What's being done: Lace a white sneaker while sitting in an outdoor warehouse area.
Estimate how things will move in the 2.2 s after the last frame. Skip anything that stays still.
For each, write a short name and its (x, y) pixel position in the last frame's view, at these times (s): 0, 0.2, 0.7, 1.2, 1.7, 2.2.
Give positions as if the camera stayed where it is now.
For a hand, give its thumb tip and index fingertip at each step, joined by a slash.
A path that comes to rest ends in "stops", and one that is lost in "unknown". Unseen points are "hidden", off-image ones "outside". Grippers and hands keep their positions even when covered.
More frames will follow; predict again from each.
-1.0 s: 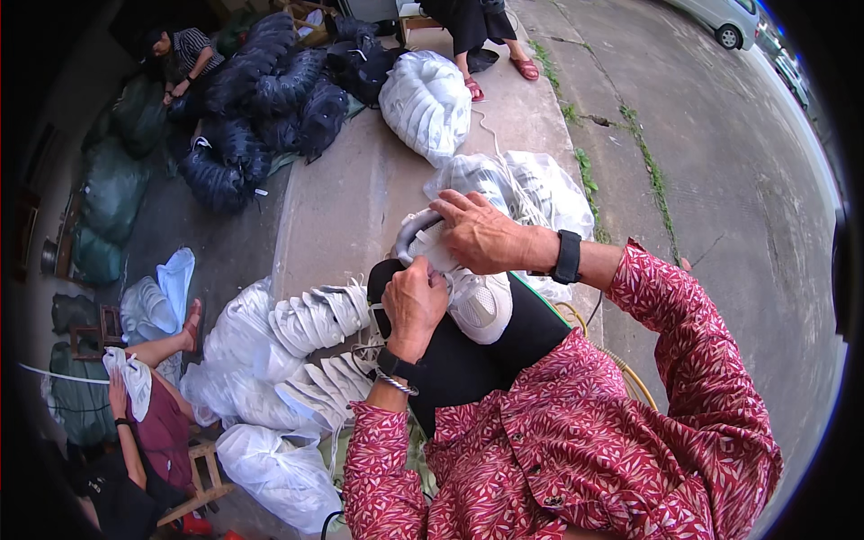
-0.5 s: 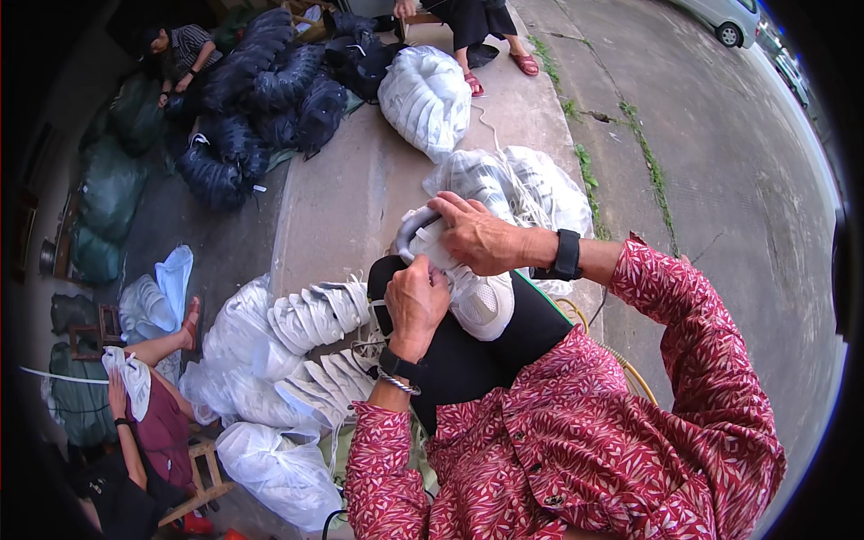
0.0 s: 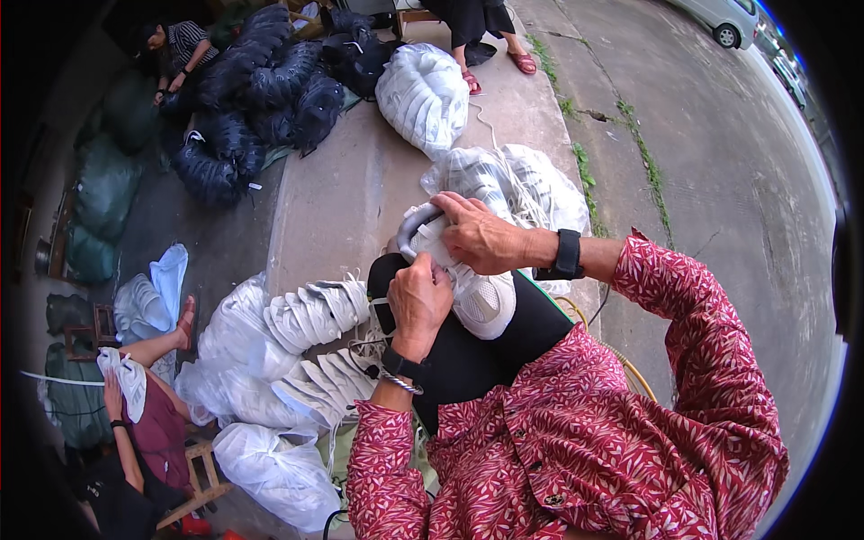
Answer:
white sneaker with gray collar: (459, 271) (459, 271) (457, 268) (456, 266) (459, 261) (467, 242)
white shoelace: (454, 277) (454, 276) (451, 276) (446, 269) (419, 286) (434, 279)
left hand: (436, 267)/(431, 269) (436, 267)/(432, 270) (434, 266)/(428, 270) (443, 264)/(434, 262) (404, 296)/(397, 300) (485, 282)/(476, 294)
right hand: (460, 256)/(459, 246) (467, 248)/(463, 237) (457, 255)/(456, 242) (453, 258)/(454, 243) (443, 261)/(440, 257) (399, 365)/(394, 358)

